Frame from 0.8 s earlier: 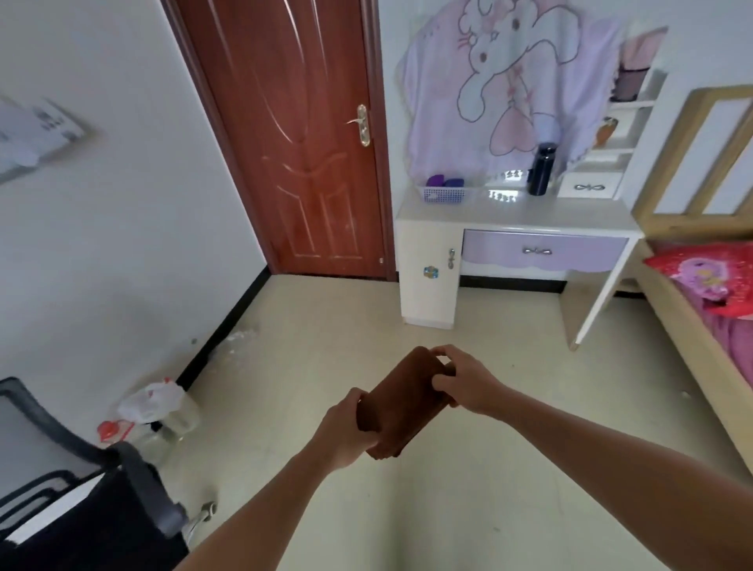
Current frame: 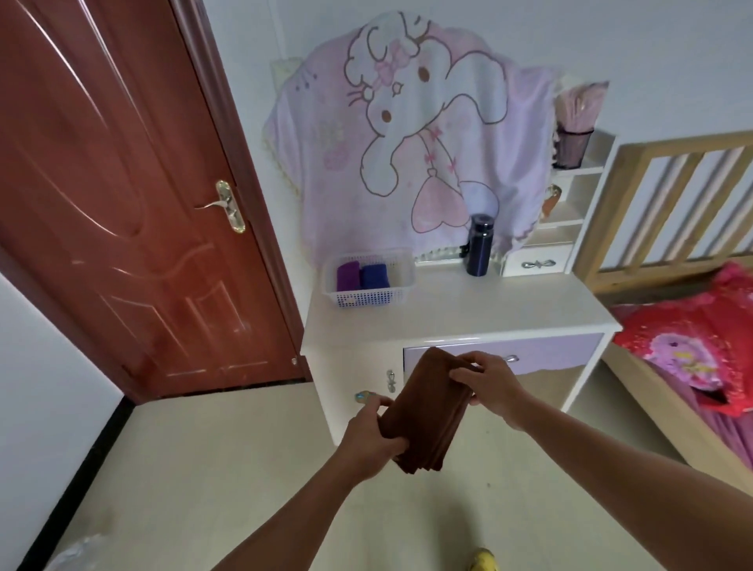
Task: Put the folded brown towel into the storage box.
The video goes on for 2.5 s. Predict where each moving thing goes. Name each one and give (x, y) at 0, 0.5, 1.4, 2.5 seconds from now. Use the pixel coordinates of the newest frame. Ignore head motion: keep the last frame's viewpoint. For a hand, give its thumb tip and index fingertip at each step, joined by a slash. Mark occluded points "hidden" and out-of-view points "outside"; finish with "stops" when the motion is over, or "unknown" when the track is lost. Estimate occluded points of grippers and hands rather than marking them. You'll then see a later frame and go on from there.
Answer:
folded brown towel: (428, 409) (410, 281) (396, 272) (394, 260)
left hand: (403, 445)/(397, 408) (399, 294)/(392, 288) (394, 280)/(386, 277) (337, 289)/(328, 277)
right hand: (454, 376)/(451, 366) (419, 260)/(417, 255) (395, 257)/(394, 257) (385, 268)/(384, 272)

